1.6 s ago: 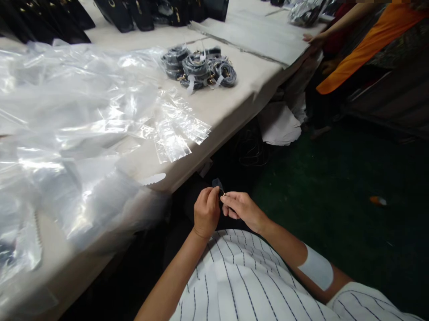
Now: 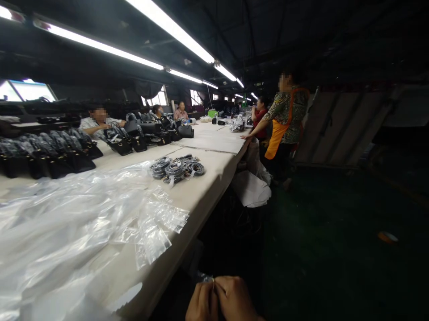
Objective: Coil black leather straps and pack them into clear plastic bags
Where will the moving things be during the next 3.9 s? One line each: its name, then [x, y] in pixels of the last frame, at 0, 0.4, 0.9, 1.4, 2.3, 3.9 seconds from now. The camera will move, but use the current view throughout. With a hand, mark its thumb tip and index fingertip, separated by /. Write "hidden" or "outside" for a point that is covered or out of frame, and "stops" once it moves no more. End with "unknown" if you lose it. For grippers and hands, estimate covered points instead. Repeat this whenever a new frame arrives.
black leather strap in clear plastic sleeve: [203, 278] [204, 274] [204, 269] [210, 271] [215, 252] [168, 222]
left hand: [209, 286]/[215, 284] [206, 274]/[211, 271] [207, 281]/[215, 280] [197, 269]/[204, 268] [212, 231]/[210, 232] [159, 216]/[158, 219]
right hand: [213, 279]/[212, 295] [209, 267]/[213, 287] [204, 269]/[212, 288] [218, 274]/[214, 267] [217, 239]/[215, 232] [174, 214]/[174, 207]

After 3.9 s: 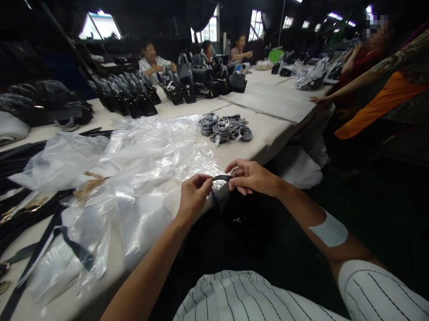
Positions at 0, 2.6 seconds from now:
black leather strap in clear plastic sleeve: [221, 185] [248, 103]
left hand: [212, 178]/[211, 179] outside

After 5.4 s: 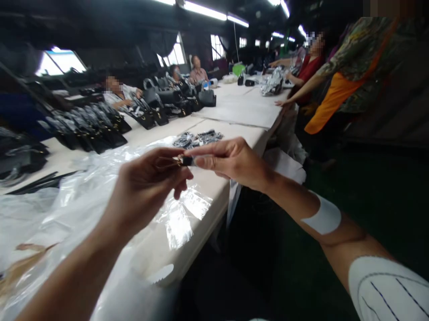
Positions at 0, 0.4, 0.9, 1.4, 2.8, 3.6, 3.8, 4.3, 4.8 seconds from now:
black leather strap in clear plastic sleeve: [233, 192] [235, 223] [221, 268] [203, 320] [201, 272] outside [161, 319] outside [118, 291]
left hand: [193, 171]/[188, 159] [199, 193]/[201, 173] unknown
right hand: [191, 162]/[184, 154] [206, 184]/[210, 199] [205, 291]/[223, 284] [208, 317]/[207, 300] [206, 275]/[200, 265] outside/[164, 317] outside/[170, 318] [171, 320]/outside [167, 311]/[155, 305]

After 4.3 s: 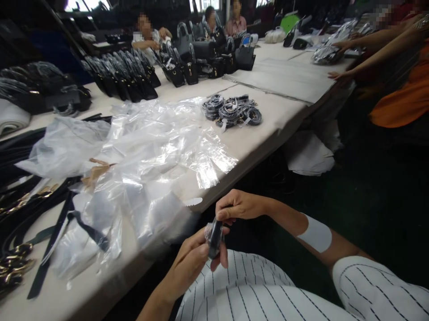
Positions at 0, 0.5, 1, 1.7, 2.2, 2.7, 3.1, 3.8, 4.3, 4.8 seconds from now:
black leather strap in clear plastic sleeve: [214, 237] [183, 188] [212, 209] [195, 201] [193, 191] [214, 217] [162, 168] [203, 196] [210, 200] [221, 200]
left hand: [212, 242]/[228, 231] [183, 196]/[188, 176] [205, 218]/[214, 198] [179, 209]/[201, 187] [195, 190]/[200, 178] unknown
right hand: [217, 219]/[221, 225] [211, 215]/[201, 210] [232, 234]/[237, 226] [213, 208]/[204, 206] [227, 234]/[223, 224] [224, 190]/[226, 207] [202, 221]/[195, 220] [232, 195]/[211, 181] [230, 186]/[221, 187] [248, 168]/[229, 164]

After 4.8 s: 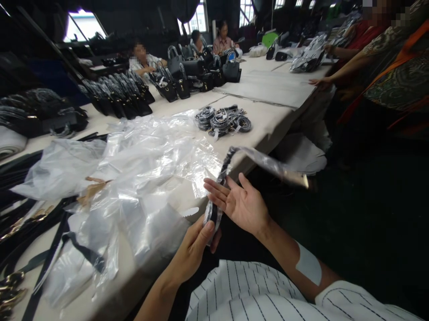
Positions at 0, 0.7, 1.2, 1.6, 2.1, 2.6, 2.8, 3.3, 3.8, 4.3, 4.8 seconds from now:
black leather strap in clear plastic sleeve: [214, 208] [207, 175] [201, 188] [202, 206] [196, 219] [210, 234] [215, 246] [193, 287] [178, 308] [177, 310] [167, 276]
white serrated plastic tie: [190, 212] [190, 212] [190, 212] [190, 212] [190, 212] [190, 212] [190, 212] [190, 212] [190, 212] [191, 218] [214, 189]
left hand: [214, 222]/[219, 236] [186, 179]/[221, 169] [194, 178]/[203, 174] [209, 205]/[214, 202] [196, 205]/[205, 201] [209, 247]/[222, 257] [214, 261]/[226, 266] [188, 306]/[207, 283] [172, 310]/[192, 316] outside/[190, 313] [158, 289]/[175, 276]
right hand: [237, 174]/[221, 172] [233, 178]/[225, 163] [212, 211]/[206, 202] [212, 236]/[209, 235] [205, 266]/[202, 266] [212, 233]/[217, 241] [214, 234]/[225, 240] [199, 268]/[181, 261] [179, 266]/[172, 265] [190, 215]/[193, 215] [208, 189]/[210, 189]

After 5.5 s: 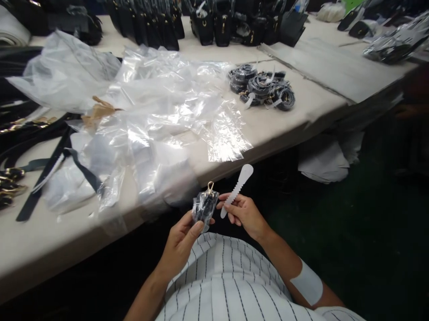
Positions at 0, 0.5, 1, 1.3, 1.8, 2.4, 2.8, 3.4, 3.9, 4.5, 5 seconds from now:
black leather strap in clear plastic sleeve: [205, 208] [207, 209] [205, 210] [214, 214] [217, 218] [223, 225] [223, 214] [233, 206] [237, 205] [233, 204] [234, 208]
white serrated plastic tie: [237, 189] [226, 223] [222, 221] [228, 225] [217, 240] [222, 255] [217, 237] [230, 229] [233, 222] [233, 212] [246, 220]
left hand: [202, 220]/[209, 214] [204, 220]/[214, 219] [201, 222]/[210, 218] [211, 231]/[218, 222] [211, 238]/[220, 224] [214, 243]/[224, 228] [213, 231]/[223, 219] [231, 215]/[233, 202] [238, 210]/[235, 205] [234, 216]/[239, 213] [237, 215]/[238, 211]
right hand: [224, 203]/[220, 198] [234, 223]/[232, 232] [232, 226]/[230, 231] [228, 220]/[224, 226] [222, 230]/[222, 231] [229, 229]/[231, 233] [227, 234]/[222, 225] [237, 214]/[236, 216] [241, 208]/[239, 214] [238, 215]/[239, 226] [248, 220]/[256, 223]

